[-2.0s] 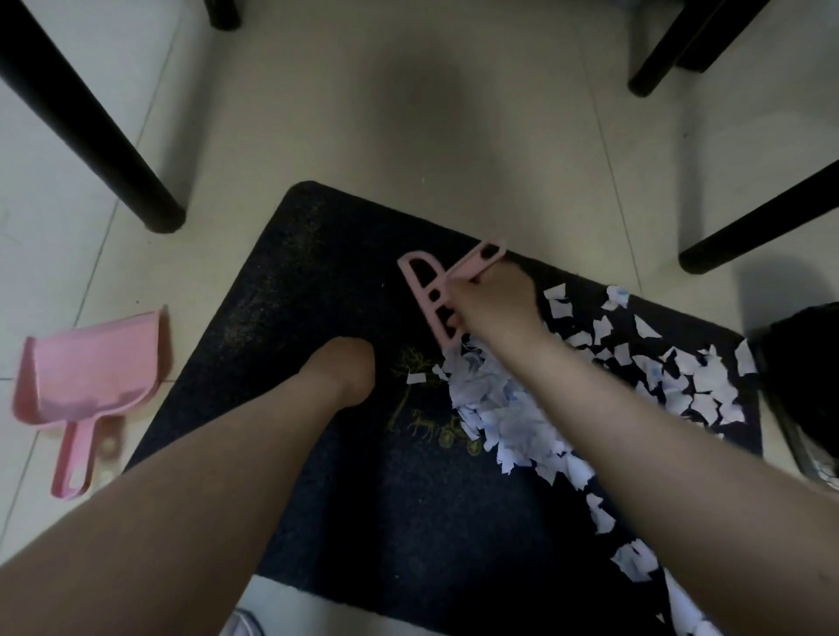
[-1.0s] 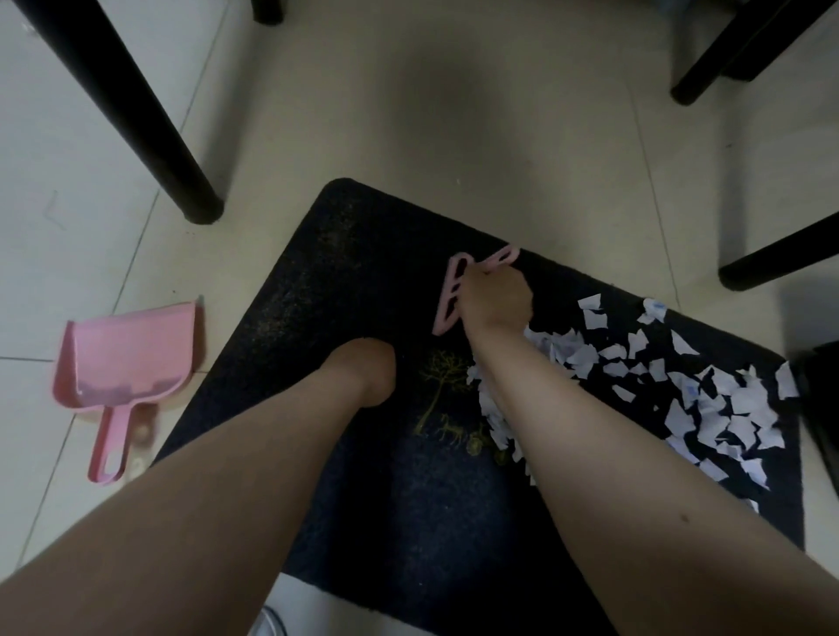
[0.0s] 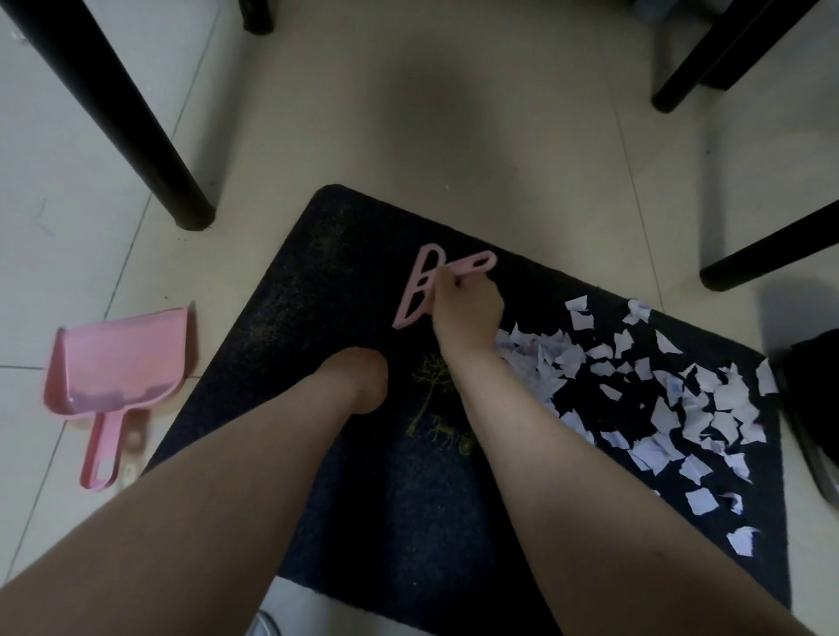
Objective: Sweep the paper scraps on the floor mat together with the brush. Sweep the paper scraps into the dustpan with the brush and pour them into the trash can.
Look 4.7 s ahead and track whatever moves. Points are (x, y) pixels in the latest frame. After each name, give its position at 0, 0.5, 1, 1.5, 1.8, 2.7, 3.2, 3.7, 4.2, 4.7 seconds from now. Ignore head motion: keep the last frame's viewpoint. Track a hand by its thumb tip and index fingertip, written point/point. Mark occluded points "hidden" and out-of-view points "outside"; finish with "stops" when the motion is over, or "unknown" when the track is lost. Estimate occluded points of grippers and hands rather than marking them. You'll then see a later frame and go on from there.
pink hand brush: (429, 279) (512, 283) (461, 280) (482, 236) (460, 273) (496, 285) (433, 295) (266, 317) (281, 320) (526, 279)
pink dustpan: (118, 370) (118, 370) (118, 370) (118, 370) (118, 370) (118, 370) (118, 370) (122, 360) (144, 341) (366, 372)
left hand: (374, 376)/(374, 362) (363, 378)/(370, 375) (371, 373)/(369, 376) (379, 380)/(381, 380) (381, 386)/(382, 373) (369, 389)/(373, 378) (189, 362)/(189, 331) (116, 425)/(110, 383) (114, 418)/(88, 362) (282, 399)/(315, 357)
right hand: (451, 266)/(438, 293) (549, 268)/(530, 290) (473, 260)/(474, 262) (487, 226)/(482, 228) (465, 278)/(459, 276) (503, 279)/(493, 282) (448, 270)/(448, 305) (284, 286)/(274, 319) (295, 289)/(295, 325) (553, 258)/(535, 289)

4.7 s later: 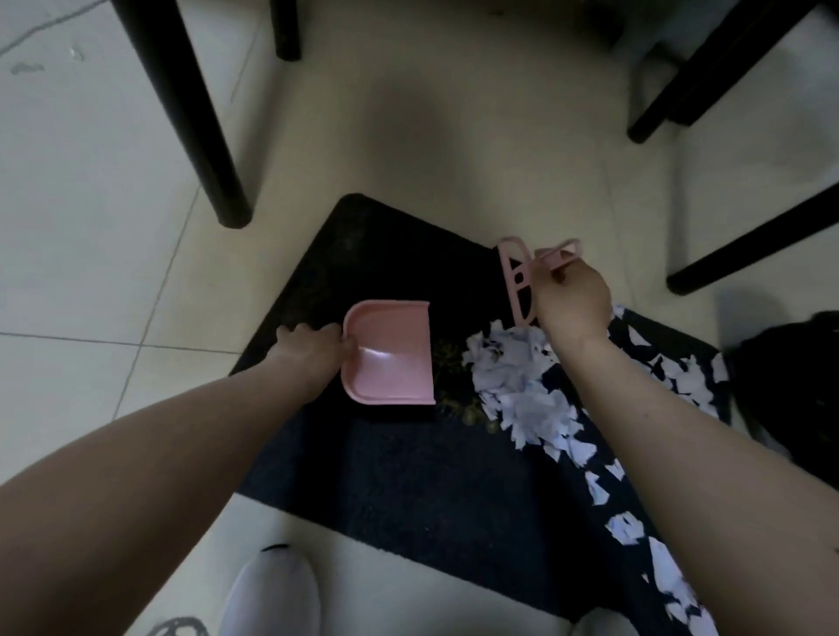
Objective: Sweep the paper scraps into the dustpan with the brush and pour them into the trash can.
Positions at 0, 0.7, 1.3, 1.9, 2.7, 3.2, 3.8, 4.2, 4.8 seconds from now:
pink hand brush: (526, 271) (573, 324) (471, 321) (503, 315) (759, 242) outside outside outside outside
pink dustpan: (385, 353) (424, 358) (418, 358) (422, 354) (610, 293) (827, 302) outside outside outside
pile of white paper scraps: (505, 361) (517, 361) (435, 353) (429, 353) (629, 290) outside outside outside outside
left hand: (320, 369)/(345, 336) (364, 383)/(386, 348) (370, 383)/(391, 342) (374, 383)/(395, 344) (567, 304)/(598, 275) (798, 302)/(799, 286) outside outside outside
right hand: (547, 254)/(532, 280) (584, 313)/(571, 343) (478, 318)/(469, 345) (518, 303)/(513, 334) (810, 204)/(769, 235) outside outside outside outside

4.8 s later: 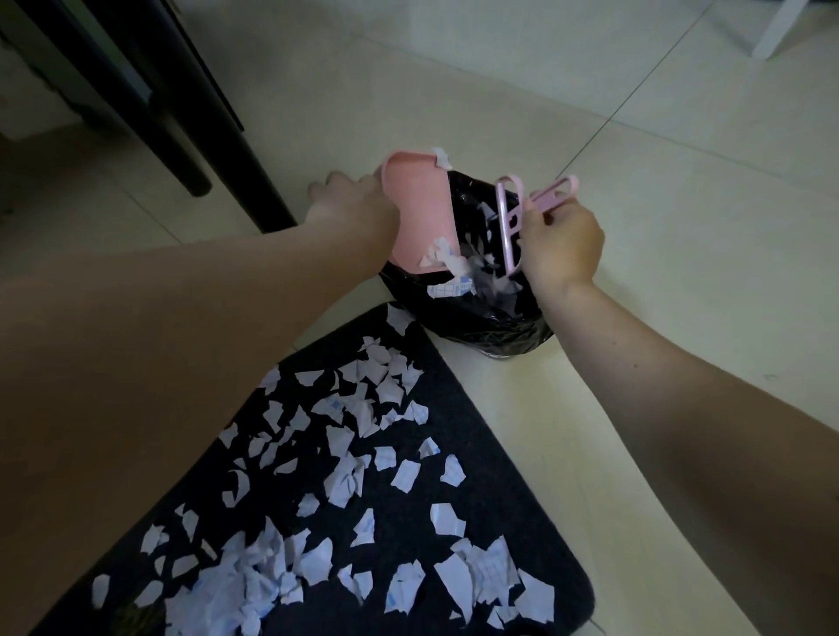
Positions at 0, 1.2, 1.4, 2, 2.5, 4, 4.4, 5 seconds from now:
pink hand brush: (516, 216) (507, 187) (500, 210) (522, 188) (538, 188) (497, 205) (503, 215) (434, 186)
pink dustpan: (418, 212) (413, 180) (428, 166) (459, 187) (448, 167) (378, 202) (371, 213) (344, 221)
left hand: (354, 228)/(363, 209) (349, 222)/(359, 196) (361, 209)/(374, 173) (389, 208)/(407, 181) (364, 228)/(405, 178) (321, 246)/(330, 214) (313, 249)/(325, 221) (294, 271)/(310, 249)
right hand: (537, 198)/(533, 215) (528, 166)/(516, 175) (513, 188)/(504, 201) (546, 181)/(535, 191) (560, 181)/(544, 192) (529, 182)/(514, 188) (521, 190)/(509, 205) (446, 163)/(443, 169)

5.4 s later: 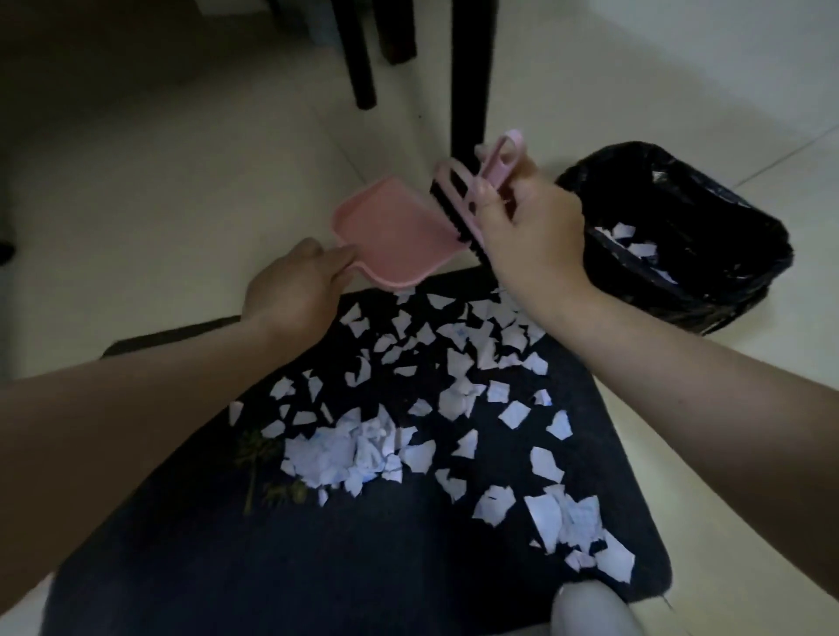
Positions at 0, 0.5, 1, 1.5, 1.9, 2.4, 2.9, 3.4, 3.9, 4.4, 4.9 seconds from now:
pink hand brush: (472, 191) (245, 345) (209, 417) (283, 390) (347, 385) (337, 420) (265, 449) (288, 371) (264, 416) (358, 435) (282, 449)
pink dustpan: (391, 236) (165, 397) (127, 459) (202, 486) (227, 485) (259, 485) (253, 489) (240, 467) (236, 468) (244, 512) (245, 512)
pile of white paper scraps: (345, 451) (345, 451) (345, 451) (345, 451) (345, 451) (339, 449) (286, 475) (274, 455) (271, 455) (278, 495) (286, 492)
left hand: (351, 262)/(361, 246) (126, 451)/(124, 410) (108, 519)/(85, 484) (144, 544)/(159, 505) (159, 534)/(186, 492) (192, 533)/(219, 492) (196, 531)/(217, 485) (193, 510)/(205, 472) (189, 508)/(205, 473) (181, 558)/(208, 506) (185, 558)/(209, 507)
right hand: (483, 165)/(477, 165) (233, 327)/(247, 338) (224, 398)/(215, 421) (296, 366)/(294, 391) (365, 363)/(363, 407) (331, 417)/(345, 431) (269, 436)/(276, 461) (284, 362)/(296, 371) (264, 401)/(278, 415) (362, 428)/(369, 451) (295, 432)/(289, 473)

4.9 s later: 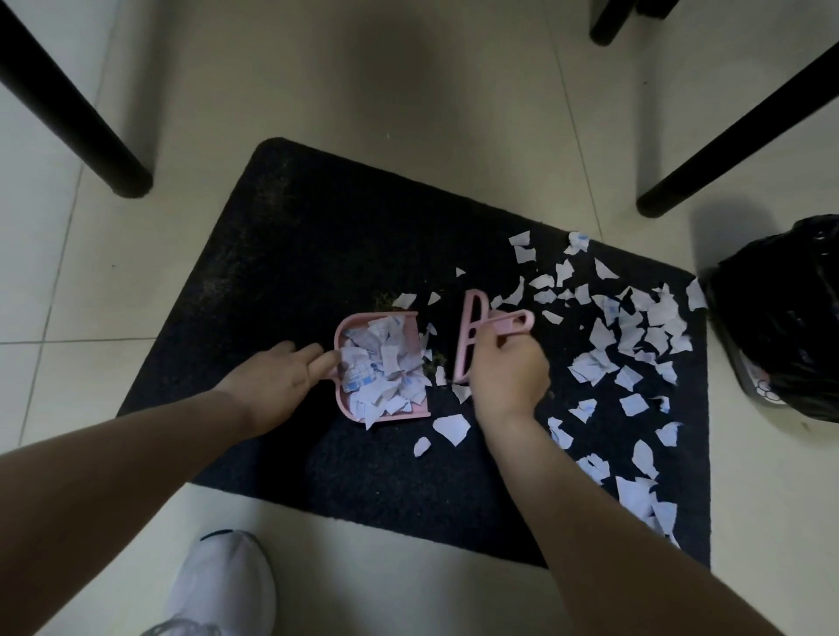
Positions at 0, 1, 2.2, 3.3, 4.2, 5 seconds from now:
pink hand brush: (480, 330) (469, 292) outside outside outside outside
pink dustpan: (378, 367) (406, 320) outside outside outside outside
pile of white paper scraps: (383, 367) (403, 321) outside outside (825, 327) (825, 327)
left hand: (310, 379)/(346, 345) (349, 343)/(370, 316) outside outside outside outside
right hand: (496, 321)/(483, 355) (493, 264)/(487, 301) outside outside outside outside

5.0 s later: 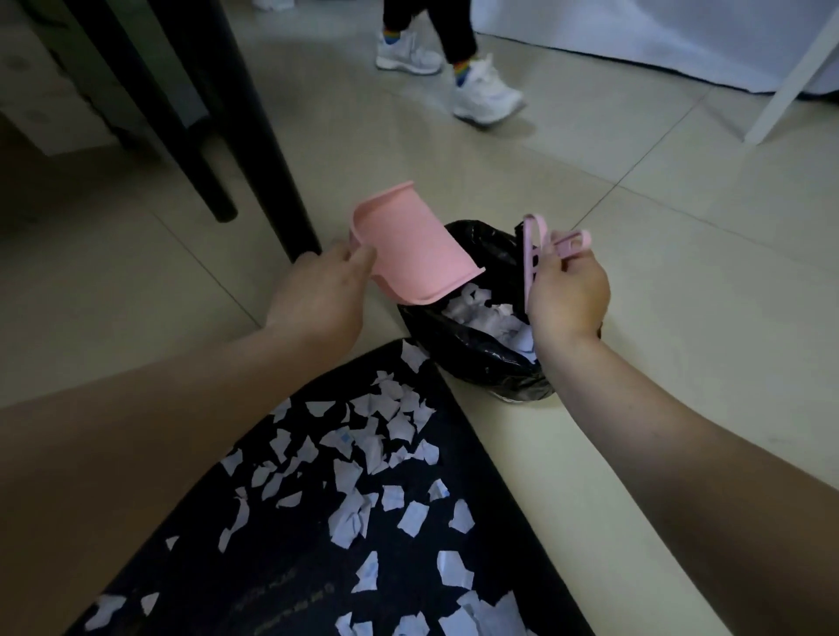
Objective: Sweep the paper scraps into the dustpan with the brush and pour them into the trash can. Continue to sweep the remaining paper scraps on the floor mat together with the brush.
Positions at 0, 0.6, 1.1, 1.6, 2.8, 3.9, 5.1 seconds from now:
pink hand brush: (539, 254) (224, 328) outside (39, 581) (78, 582) outside (448, 609)
pink dustpan: (409, 247) (203, 359) outside outside outside stops
left hand: (339, 287)/(359, 261) (55, 438)/(68, 425) outside outside outside outside outside
right hand: (557, 241)/(540, 248) (219, 301)/(219, 319) outside (29, 555)/(47, 567) (83, 574)/(67, 577) outside (471, 600)/outside

